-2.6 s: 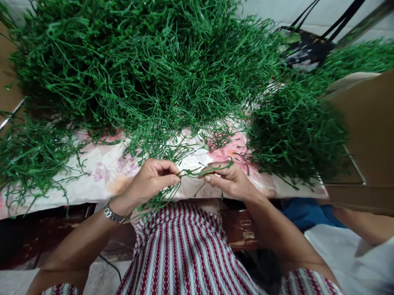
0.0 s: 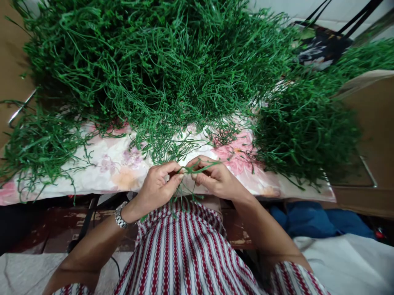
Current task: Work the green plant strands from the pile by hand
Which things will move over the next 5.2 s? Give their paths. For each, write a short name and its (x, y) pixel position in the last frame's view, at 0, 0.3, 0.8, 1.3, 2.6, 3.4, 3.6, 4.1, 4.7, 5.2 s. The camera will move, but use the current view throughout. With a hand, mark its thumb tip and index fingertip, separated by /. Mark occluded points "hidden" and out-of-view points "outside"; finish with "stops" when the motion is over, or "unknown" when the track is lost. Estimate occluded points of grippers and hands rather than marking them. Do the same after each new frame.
branched green plant sprig: (186, 174) (190, 193) (185, 172) (186, 175) (192, 178) (189, 186) (190, 188) (178, 171) (189, 176) (185, 178)
left hand: (181, 174)/(180, 180) (174, 185)/(175, 195) (185, 172)/(183, 176) (182, 176)/(180, 180) (187, 175)/(186, 181) (194, 187)/(186, 192) (193, 187)/(186, 191) (185, 166)/(178, 170) (190, 172)/(191, 168) (182, 178)/(186, 177)
right hand: (193, 174)/(189, 174) (206, 189)/(201, 193) (189, 175)/(187, 176) (188, 181)/(189, 187) (191, 177)/(191, 185) (195, 194)/(192, 199) (196, 199)/(194, 204) (197, 171)/(191, 176) (191, 179)/(193, 184) (189, 181)/(190, 184)

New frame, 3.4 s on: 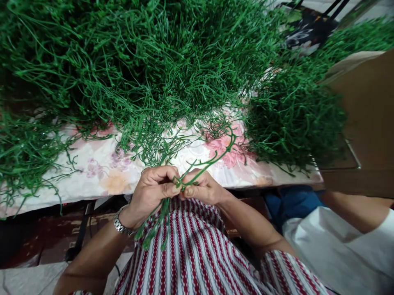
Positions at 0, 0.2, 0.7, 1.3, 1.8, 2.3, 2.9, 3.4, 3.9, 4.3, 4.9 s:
branched green plant sprig: (179, 185) (181, 187) (167, 170) (180, 174) (177, 176) (176, 177) (169, 177) (166, 177) (171, 180) (151, 171) (163, 172)
left hand: (184, 186)/(177, 192) (183, 186)/(177, 191) (174, 164)/(167, 169) (181, 170)/(182, 166) (174, 176)/(177, 175) (176, 174)/(176, 176) (172, 165)/(168, 169) (174, 163)/(167, 168) (179, 164)/(171, 170) (166, 151)/(157, 162) (168, 158)/(163, 161)
right hand: (186, 194)/(184, 198) (187, 198)/(187, 203) (188, 169)/(182, 174) (182, 177)/(185, 181) (181, 179)/(182, 182) (179, 180)/(180, 183) (175, 180)/(180, 185) (179, 185)/(180, 189) (186, 185)/(189, 189) (203, 198)/(203, 203) (331, 107)/(330, 100)

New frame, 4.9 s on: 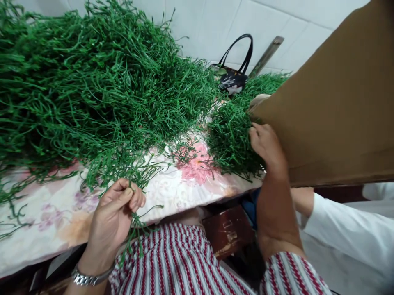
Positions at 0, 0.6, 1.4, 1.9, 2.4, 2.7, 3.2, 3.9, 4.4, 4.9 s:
branched green plant sprig: (131, 201) (132, 185) (146, 192) (148, 200) (149, 199) (151, 207) (136, 205) (141, 199) (144, 204) (122, 199)
left hand: (135, 186)/(130, 190) (135, 173)/(129, 175) (145, 195)/(143, 196) (145, 203)/(142, 206) (148, 200)/(146, 204) (148, 213)/(150, 222) (135, 205)/(137, 207) (141, 204)/(143, 198) (143, 206)/(142, 206) (130, 201)/(128, 203)
right hand: (252, 128)/(252, 123) (210, 147)/(202, 146) (152, 190)/(148, 192) (154, 200)/(153, 201) (152, 198)/(149, 199) (151, 211)/(156, 214) (160, 200)/(161, 206) (142, 216)/(143, 200) (145, 213)/(151, 213) (140, 211)/(142, 213)

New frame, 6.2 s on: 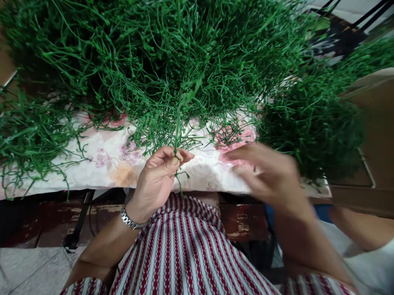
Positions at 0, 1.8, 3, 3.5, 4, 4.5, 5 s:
tuft of thin green strands: hidden (172, 147) (192, 149) (194, 160) (198, 177) (195, 177) (196, 184)
right hand: (243, 165)/(235, 153) (208, 141)/(205, 138) (195, 178)/(192, 176) (222, 152)/(220, 137) (220, 170)/(210, 159) (203, 168)/(195, 166) (198, 175)/(196, 174)

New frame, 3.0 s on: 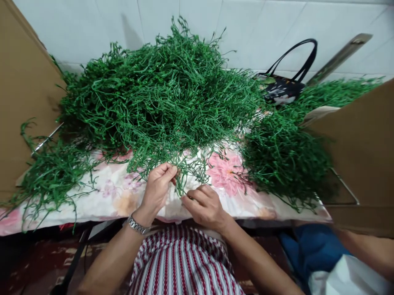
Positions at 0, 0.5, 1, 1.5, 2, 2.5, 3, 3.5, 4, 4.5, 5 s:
tuft of thin green strands: (182, 176) (182, 185) (183, 199) (183, 199) (184, 206) (181, 212) (182, 209) (182, 210) (179, 215) (178, 222) (175, 233)
left hand: (178, 166)/(176, 175) (168, 185)/(168, 185) (173, 192)/(179, 193) (176, 194)/(181, 193) (177, 199)/(182, 200) (179, 201)/(177, 207) (177, 196)/(177, 202) (178, 201)/(177, 206) (179, 198)/(179, 203) (173, 209)/(172, 222) (175, 225)/(170, 243)
right hand: (186, 202)/(183, 200) (206, 177)/(203, 165) (196, 190)/(186, 182) (187, 191)/(182, 189) (184, 197)/(183, 196) (182, 204)/(181, 201) (187, 195)/(183, 196) (188, 198)/(188, 205) (179, 204)/(188, 209) (185, 213)/(192, 219) (195, 241)/(207, 242)

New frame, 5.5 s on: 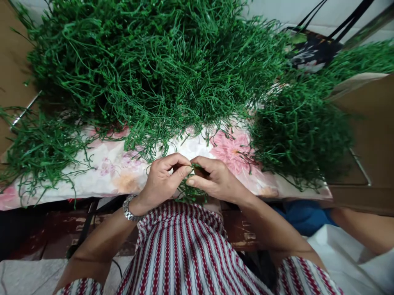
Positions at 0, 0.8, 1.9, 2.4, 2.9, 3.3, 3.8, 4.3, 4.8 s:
tuft of thin green strands: (190, 188) (193, 196) (193, 186) (193, 188) (184, 190) (185, 185) (186, 177) (184, 180) (184, 181)
left hand: (189, 168)/(190, 171) (193, 187)/(186, 198) (190, 170)/(188, 174) (188, 172)/(189, 177) (175, 180)/(178, 186) (175, 166)/(175, 167) (186, 150)/(184, 152) (186, 157)/(184, 160) (186, 157)/(181, 159)
right hand: (188, 178)/(193, 175) (197, 189)/(202, 191) (195, 174)/(193, 173) (192, 175)/(196, 176) (241, 176)/(244, 180) (346, 106)/(349, 96) (195, 166)/(192, 161) (182, 167)/(185, 169) (190, 167)/(191, 175)

